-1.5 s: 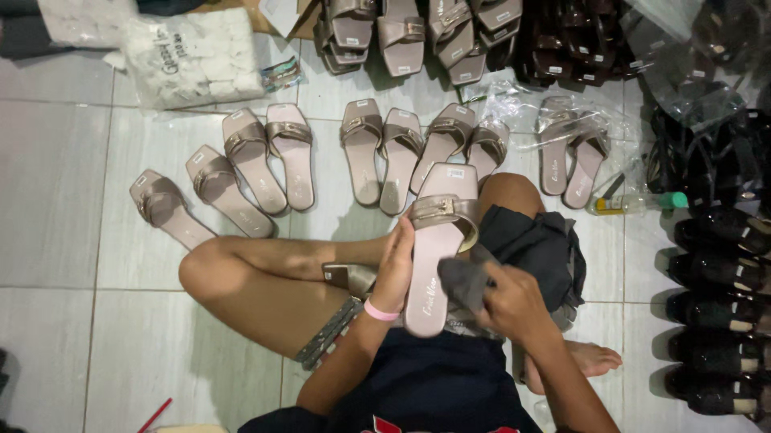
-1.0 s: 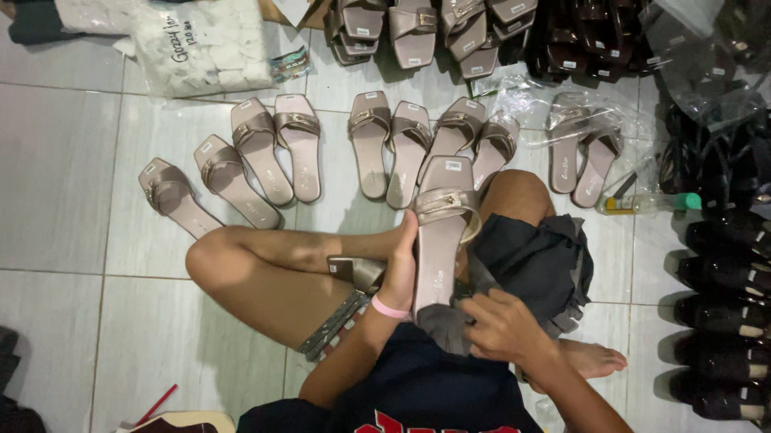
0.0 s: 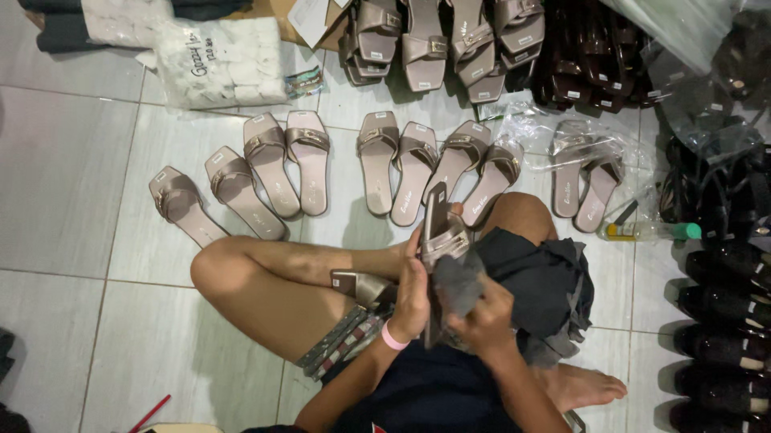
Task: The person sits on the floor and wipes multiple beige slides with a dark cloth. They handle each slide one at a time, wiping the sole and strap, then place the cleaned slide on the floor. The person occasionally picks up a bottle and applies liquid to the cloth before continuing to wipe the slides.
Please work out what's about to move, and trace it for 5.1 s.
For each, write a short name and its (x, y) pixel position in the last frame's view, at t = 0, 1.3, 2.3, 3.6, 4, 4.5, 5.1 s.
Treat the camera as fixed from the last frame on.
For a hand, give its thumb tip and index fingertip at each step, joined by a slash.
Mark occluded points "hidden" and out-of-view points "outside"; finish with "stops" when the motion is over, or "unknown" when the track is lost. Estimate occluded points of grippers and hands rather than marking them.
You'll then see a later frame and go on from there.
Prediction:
beige slide with buckle strap: (438, 259) (414, 282) (328, 195) (329, 173) (342, 168) (490, 203) (530, 202)
beige slide with buckle strap: (371, 290) (371, 290) (371, 290) (371, 290) (371, 290) (371, 290) (389, 283)
dark gray cloth: (528, 286) (524, 288) (496, 259) (575, 275) (605, 304) (606, 291) (613, 306)
left hand: (413, 268)/(423, 226) (407, 283)/(405, 242) (335, 190)/(309, 165) (336, 191)/(315, 170) (359, 212)/(327, 189) (490, 239)/(463, 196) (449, 254)/(445, 238)
right hand: (441, 296)/(453, 289) (451, 297)/(464, 296) (373, 240)/(370, 225) (656, 277)/(684, 275) (710, 297)/(734, 306) (662, 238)/(707, 242) (664, 218)/(693, 222)

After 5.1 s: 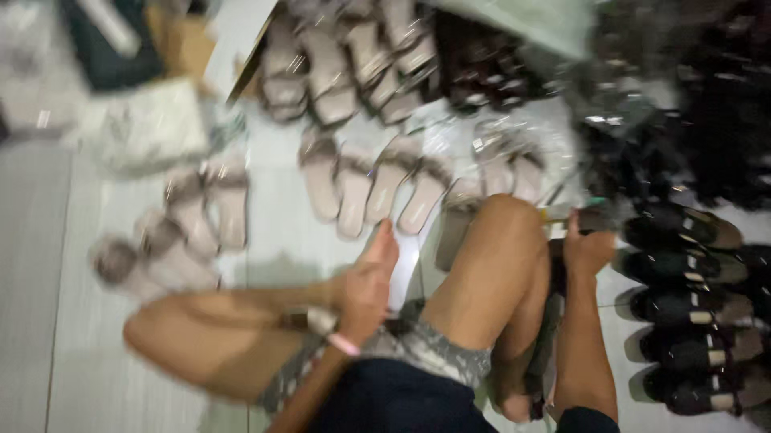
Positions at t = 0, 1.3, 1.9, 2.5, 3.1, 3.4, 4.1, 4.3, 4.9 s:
beige slide with buckle strap: (337, 322) (331, 299) (348, 296) (338, 267) (337, 264) (316, 271) (318, 270) (320, 268) (345, 277)
dark gray cloth: (552, 301) (551, 296) (538, 300) (461, 298) (439, 301) (449, 302) (454, 299) (451, 294) (441, 293)
clear bottle with green cap and yellow label: (571, 213) (566, 254) (566, 255) (555, 252) stops
left hand: (384, 283)/(378, 269) (286, 259)/(295, 254) (325, 286)/(339, 276) (261, 285)/(330, 251) (265, 290)/(317, 254) (255, 288)/(316, 267) (263, 287)/(314, 272) (293, 293)/(301, 268) (328, 306)/(328, 277)
right hand: (574, 211)/(599, 210) (598, 246)/(644, 251) (578, 266)/(588, 271) (392, 311)/(396, 300) (365, 374)/(355, 355) (385, 362)/(378, 348) (388, 361)/(383, 348) (385, 324)/(393, 321) (361, 296)/(360, 289)

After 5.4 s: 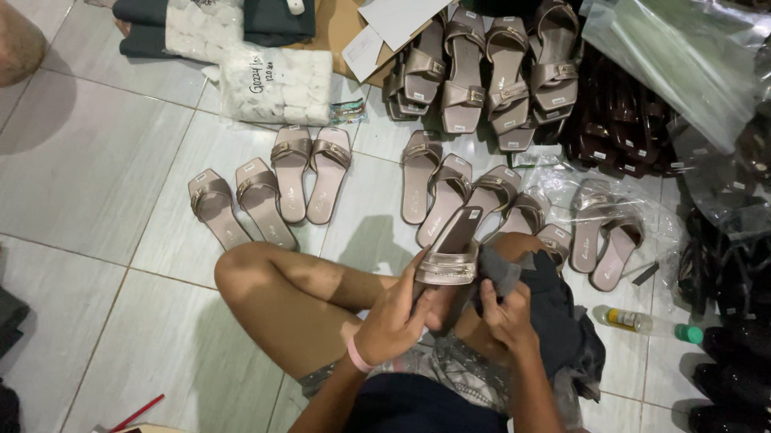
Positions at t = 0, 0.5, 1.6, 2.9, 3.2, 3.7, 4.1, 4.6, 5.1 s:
beige slide with buckle strap: (447, 267) (450, 268) (460, 285) (448, 291) (460, 296) (469, 308) (453, 310) (435, 302) (458, 256)
dark gray cloth: (545, 318) (544, 317) (546, 315) (548, 325) (573, 338) (570, 354) (567, 355) (581, 354) (589, 360)
clear bottle with green cap and yellow label: (651, 325) (651, 325) (651, 325) (651, 325) (651, 325) (651, 325) (646, 325) (652, 336) (668, 365)
left hand: (434, 291)/(425, 244) (426, 297)/(425, 249) (441, 300)/(440, 269) (435, 295)/(442, 270) (444, 299)/(452, 275) (447, 308)/(454, 278) (454, 312)/(429, 286) (402, 279)/(433, 283) (455, 276)/(463, 244)
right hand: (485, 280)/(482, 268) (451, 319)/(475, 314) (486, 351)/(505, 344) (525, 358)/(539, 351) (660, 342)/(687, 349) (648, 345)/(672, 349) (656, 325)/(659, 334) (701, 360)/(704, 374) (720, 396)/(719, 397)

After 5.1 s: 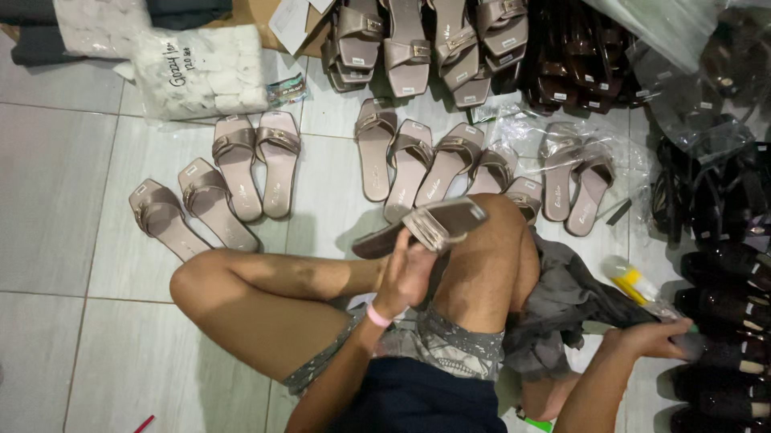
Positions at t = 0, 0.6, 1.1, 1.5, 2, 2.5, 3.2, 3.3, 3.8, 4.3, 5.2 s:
beige slide with buckle strap: (420, 229) (438, 273) (447, 285) stops
dark gray cloth: (572, 301) (562, 297) (565, 304) (544, 300) (540, 301) (540, 307) (537, 311) (539, 308) (541, 308) (543, 300) (547, 304)
clear bottle with green cap and yellow label: (647, 298) (638, 269) (640, 255) stops
left hand: (419, 251)/(424, 214) (462, 315)/(464, 270) (468, 318)/(463, 281) (445, 321)/(455, 289) (456, 319)/(456, 289) (457, 324)/(456, 297) (460, 317)/(455, 281) (461, 316)/(456, 279) (457, 318)/(454, 280) (458, 325)/(454, 284) (454, 316)/(455, 290)
right hand: (698, 318)/(698, 317) (662, 276)/(679, 283) (576, 312)/(577, 327) (450, 329)/(462, 330) (447, 329)/(458, 328) (451, 333)/(464, 341) (459, 348)/(469, 357) (481, 342)/(483, 342) (469, 339)/(477, 336) (472, 324)/(479, 315) (468, 320)/(473, 311)

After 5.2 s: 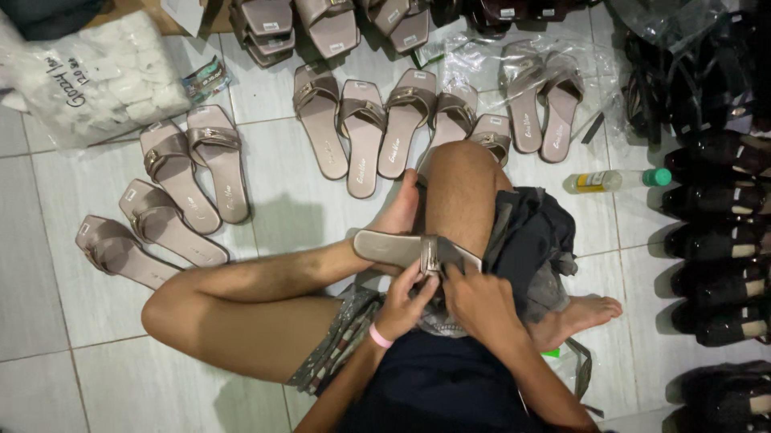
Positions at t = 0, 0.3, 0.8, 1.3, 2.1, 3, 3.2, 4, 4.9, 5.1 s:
beige slide with buckle strap: (418, 254) (410, 257) (408, 255) (409, 267) (354, 257) (358, 261) (356, 262) (344, 275) (330, 288) (330, 289)
dark gray cloth: (524, 250) (526, 248) (527, 253) (517, 244) (499, 234) (493, 246) (494, 246) (486, 246) (482, 252) (482, 252)
left hand: (436, 282)/(433, 255) (431, 287)/(428, 257) (433, 291)/(435, 267) (404, 272)/(416, 261) (391, 269)/(398, 254) (293, 282)/(383, 242) (289, 282)/(381, 239) (318, 317)/(391, 250) (377, 350)/(383, 276) (370, 364)/(380, 278)
right hand: (449, 284)/(453, 273) (448, 311)/(455, 301) (458, 320)/(471, 315) (428, 292)/(442, 282) (428, 275)/(436, 265) (405, 282)/(419, 275) (413, 277)/(420, 273) (387, 293)/(403, 259) (388, 317)/(404, 298) (392, 309)/(407, 284)

